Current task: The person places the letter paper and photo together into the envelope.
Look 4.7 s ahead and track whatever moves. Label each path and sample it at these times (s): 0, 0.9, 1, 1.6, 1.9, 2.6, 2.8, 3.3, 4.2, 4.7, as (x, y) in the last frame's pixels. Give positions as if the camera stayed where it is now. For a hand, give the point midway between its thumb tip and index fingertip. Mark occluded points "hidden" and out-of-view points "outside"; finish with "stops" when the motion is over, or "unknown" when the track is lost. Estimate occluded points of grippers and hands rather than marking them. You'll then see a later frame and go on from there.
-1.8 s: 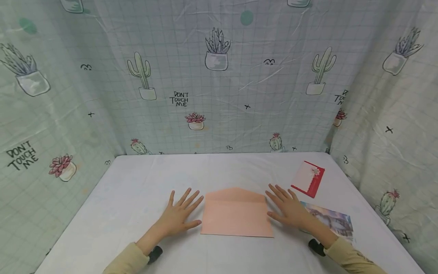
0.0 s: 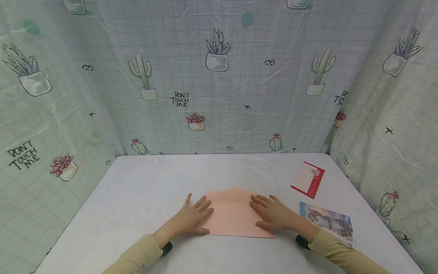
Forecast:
right hand: (252, 214) (251, 214) (252, 214) (262, 215) (270, 215) (302, 219) (310, 220) (324, 222) (334, 226) (334, 226)

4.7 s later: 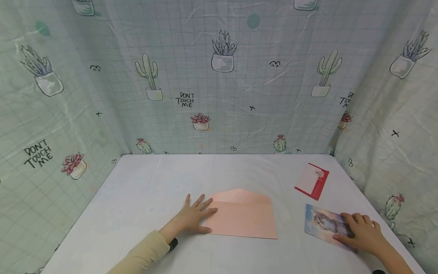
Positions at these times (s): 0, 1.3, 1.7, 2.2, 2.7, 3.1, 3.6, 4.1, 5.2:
cat photo: (331, 226) (330, 229) (326, 228) (324, 222) (319, 215) (306, 207) (296, 198) (287, 193) (268, 189)
right hand: (338, 228) (350, 222) (345, 216) (348, 215) (344, 209) (328, 200) (318, 191) (308, 185) (284, 173)

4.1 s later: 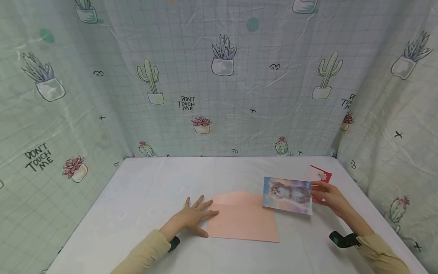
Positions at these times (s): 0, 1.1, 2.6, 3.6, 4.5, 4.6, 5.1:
cat photo: (287, 196) (269, 192) (249, 197) (242, 198) (244, 202) stops
right hand: (310, 187) (285, 176) (262, 183) (257, 186) (260, 195) (260, 195) (259, 199)

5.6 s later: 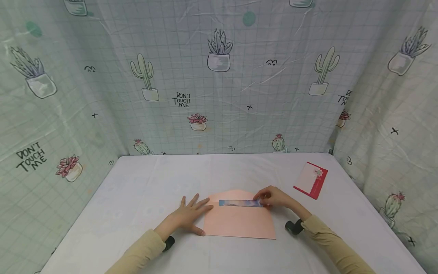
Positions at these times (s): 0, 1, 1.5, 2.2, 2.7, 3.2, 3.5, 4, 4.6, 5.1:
right hand: (256, 202) (254, 206) (244, 209) (238, 210) (239, 212) (241, 213) (244, 212) (256, 208) (277, 197) (294, 182)

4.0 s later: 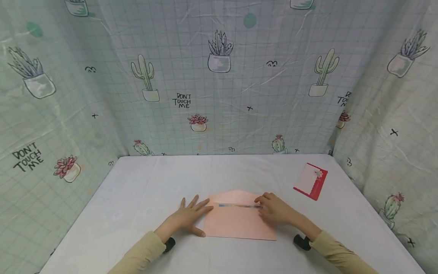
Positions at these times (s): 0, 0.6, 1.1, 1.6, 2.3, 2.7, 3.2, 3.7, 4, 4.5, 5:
right hand: (256, 209) (277, 198) (294, 183) (312, 175) (316, 169) (314, 172) (313, 174) (316, 177) (317, 177) (319, 175) (323, 172)

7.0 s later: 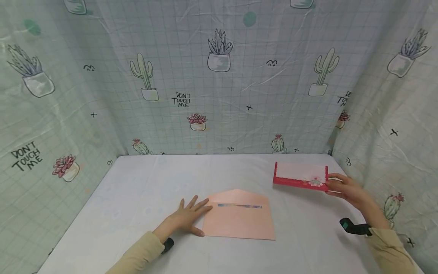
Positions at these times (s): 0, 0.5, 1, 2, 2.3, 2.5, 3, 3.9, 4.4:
red-bordered letter paper: (300, 176) (288, 186) (285, 190) (280, 192) (271, 193) (266, 193) (255, 195) (244, 197) (240, 198)
right hand: (326, 180) (313, 186) (309, 188) (299, 183) (290, 184) (284, 184) (273, 183) (261, 185) (257, 186)

